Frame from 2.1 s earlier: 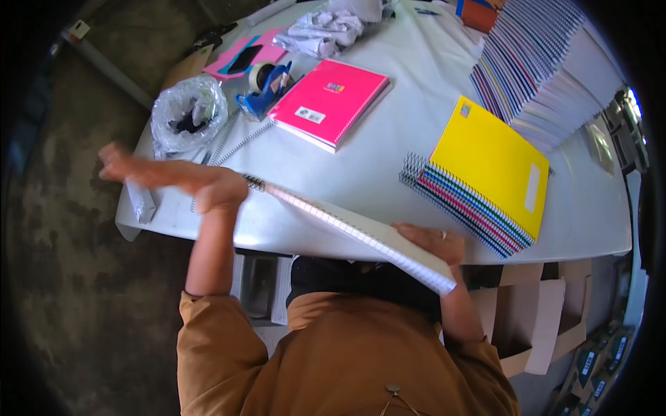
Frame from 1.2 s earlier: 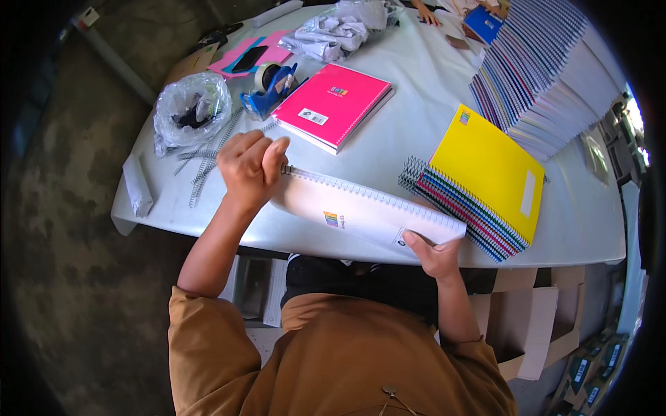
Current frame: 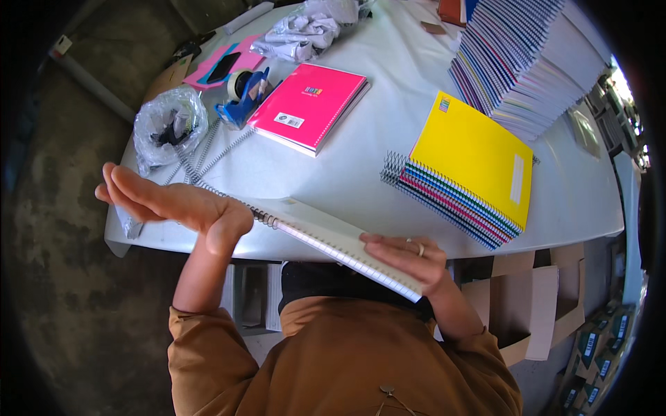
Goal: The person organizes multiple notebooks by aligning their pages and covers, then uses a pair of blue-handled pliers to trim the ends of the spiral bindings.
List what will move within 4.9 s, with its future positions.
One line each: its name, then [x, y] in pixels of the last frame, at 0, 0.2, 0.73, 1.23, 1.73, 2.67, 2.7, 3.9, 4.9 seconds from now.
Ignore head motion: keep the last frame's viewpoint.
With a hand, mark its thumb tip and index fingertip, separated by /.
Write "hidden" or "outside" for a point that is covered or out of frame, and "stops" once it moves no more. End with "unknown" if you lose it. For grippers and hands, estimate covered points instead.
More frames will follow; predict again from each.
white notebook: [333, 241] [354, 241] [349, 230] [339, 217] [340, 228] [331, 189] [329, 188] [450, 62] [487, 156]
spiral binding coil: [219, 193] [239, 190] [268, 181] [246, 139] [294, 189] [326, 159] [328, 163] [508, 49] [502, 118]
left hand: [278, 254]/[292, 184] [333, 276]/[296, 208] [340, 270]/[300, 194] [329, 139]/[303, 121] [323, 265]/[321, 186] [391, 253]/[381, 202] [389, 253]/[379, 210] [328, 137]/[293, 107] [414, 131]/[401, 148]
right hand: [379, 264]/[376, 241] [382, 261]/[380, 236] [380, 248]/[378, 223] [375, 230]/[370, 206] [363, 246]/[357, 224] [363, 233]/[370, 204] [361, 235]/[367, 205] [519, 177]/[519, 149] [522, 206]/[521, 212]

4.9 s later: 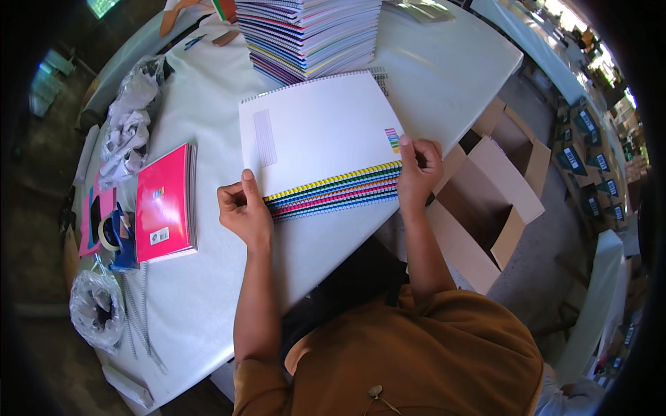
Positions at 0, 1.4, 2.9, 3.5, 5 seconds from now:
white notebook: [321, 133] [305, 136] stops
pink notebook: [163, 203] [158, 208] [226, 278] [237, 254] [222, 280]
spiral binding coil: hidden hidden [139, 318] [129, 338] [117, 351]
left hand: [245, 171]/[249, 193] [172, 245]/[169, 235] [165, 288]/[156, 282] [140, 298]/[149, 297] [146, 308]/[139, 298]
right hand: [403, 137]/[407, 142] [294, 240]/[286, 234] [276, 250]/[254, 241] [283, 225]/[269, 206] [262, 253]/[244, 240]

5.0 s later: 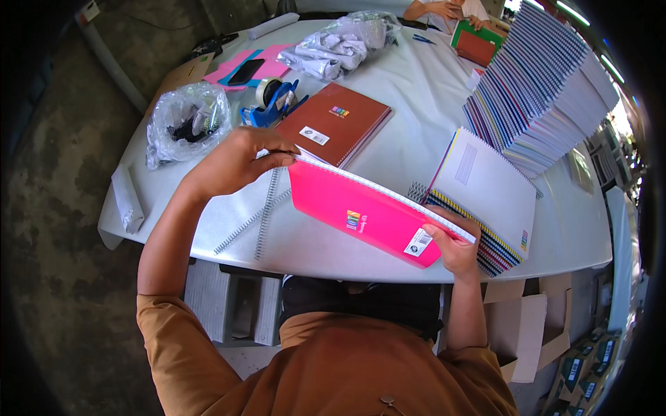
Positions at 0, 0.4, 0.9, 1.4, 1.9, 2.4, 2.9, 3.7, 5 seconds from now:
pink notebook: [366, 215] [360, 214] [376, 218] [389, 210] [393, 213] [382, 236] [372, 245] [373, 252] [383, 232]
spiral binding coil: [255, 162] [267, 153] [304, 148] [316, 139] [318, 145] [267, 160] [251, 164] [254, 176] [326, 188]
left hand: [288, 168]/[292, 155] [278, 157]/[283, 142] [301, 154]/[311, 142] [319, 148]/[331, 127] [336, 165]/[341, 115] [335, 241]/[300, 171] [331, 241]/[292, 192] [338, 292]/[332, 231] [363, 230]/[337, 196]
right hand: [427, 227]/[425, 208] [417, 232]/[415, 213] [431, 237]/[432, 225] [436, 235]/[438, 219] [433, 245]/[435, 223] [419, 269]/[424, 246] [413, 272]/[416, 252] [415, 276]/[419, 255] [409, 276]/[419, 248]

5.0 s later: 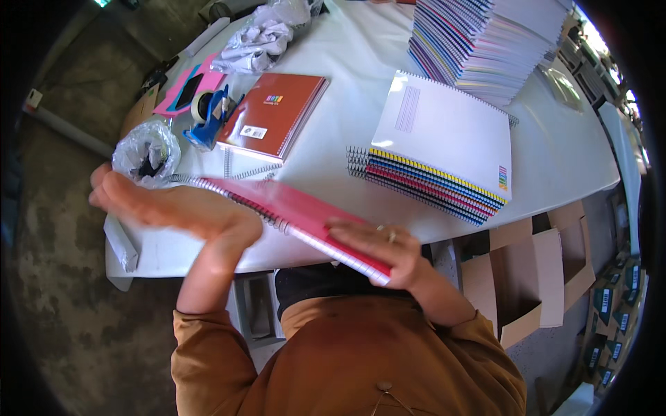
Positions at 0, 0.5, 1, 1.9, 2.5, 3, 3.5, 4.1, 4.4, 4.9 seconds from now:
pink notebook: [297, 218] [300, 210] [277, 196] [333, 219] [446, 128] stops
brown notebook: [273, 113] [273, 113] [273, 113] [273, 113] [273, 113] [273, 113] [273, 113] [259, 122] [264, 118] [260, 113]
spiral binding coil: [229, 194] [253, 189] [261, 179] [281, 202] [432, 169] stops
spiral binding coil: [232, 222] [232, 222] [232, 222] [232, 222] [232, 222] [232, 222] [172, 218] [181, 205] stops
spiral binding coil: [227, 166] [227, 166] [227, 166] [227, 166] [227, 166] [205, 199] [194, 216] [180, 196] stops
spiral binding coil: [241, 175] [241, 175] [241, 175] [241, 175] [241, 175] [216, 187] [182, 176] [175, 183] stops
left hand: [277, 222]/[221, 205] [335, 306]/[338, 238] [367, 266]/[340, 217] [351, 219]/[349, 185] [384, 137]/[377, 122] [261, 177]/[250, 158] [201, 172]/[191, 162] [250, 161]/[256, 145] [262, 158]/[267, 140] [252, 144]/[253, 137]
right hand: [347, 254]/[339, 225] [351, 243]/[337, 219] [336, 240]/[326, 207] [368, 224]/[359, 196] [503, 187]/[506, 165] [482, 235]/[518, 222] [375, 223]/[369, 209] stops

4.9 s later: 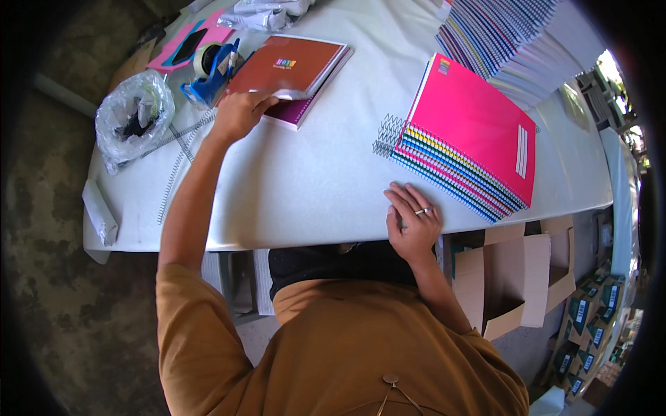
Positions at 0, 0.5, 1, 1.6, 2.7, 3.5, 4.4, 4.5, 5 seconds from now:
brown notebook: [286, 71] [330, 156] [343, 196] [333, 164] [367, 161] [368, 174] [375, 171] [369, 174] [369, 176]
spiral binding coil: [175, 170] [175, 170] [175, 170] [175, 170] [239, 119] [244, 131] [249, 119] [252, 120] [257, 122]
left hand: [272, 102]/[273, 95] [312, 210]/[293, 176] [255, 205]/[245, 190] [281, 194]/[277, 177] [224, 119]/[237, 133] [243, 136]/[239, 127] [268, 118]/[263, 94] [261, 126]/[261, 104] [259, 132]/[262, 104]
right hand: [394, 207]/[391, 194] [384, 178]/[381, 167] [401, 203]/[408, 186] [394, 184]/[395, 161] [445, 173]/[445, 152] [451, 185]/[448, 167] [438, 188]/[437, 170] [434, 192]/[433, 174] [433, 195]/[426, 177]

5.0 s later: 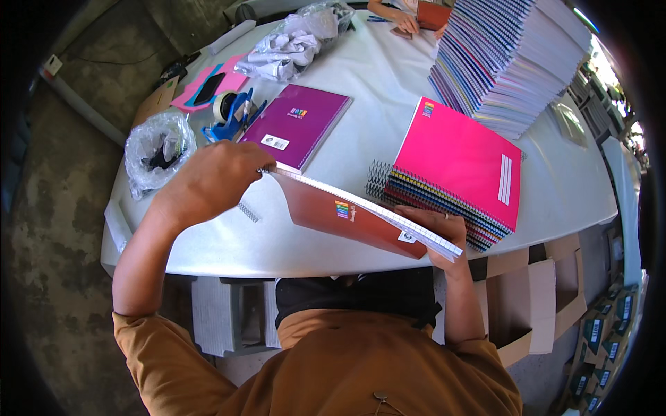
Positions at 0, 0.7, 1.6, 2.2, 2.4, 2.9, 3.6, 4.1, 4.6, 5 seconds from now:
brown notebook: [356, 214] [339, 247] [335, 258] [336, 263] [344, 249] [347, 233] [323, 228] [291, 216] [315, 212] [311, 221]
spiral binding coil: [262, 170] [234, 197] [216, 195] [233, 200] [254, 196] [257, 170] [277, 197] [284, 188] [313, 191] hidden
left hand: [263, 177]/[264, 156] [289, 228]/[225, 183] [272, 223]/[220, 187] [315, 282]/[262, 229] [307, 287]/[287, 228] [354, 181]/[318, 181] [346, 305]/[335, 249] [363, 290]/[322, 213] [389, 264]/[379, 207] [365, 242]/[376, 225]
right hand: [413, 228]/[406, 212] [386, 259]/[385, 235] [386, 270]/[383, 246] [382, 272]/[380, 248] [382, 267]/[382, 243] [385, 233]/[380, 210] [358, 260]/[353, 232] [353, 249]/[347, 220] [354, 246]/[354, 215] [342, 252]/[339, 227]

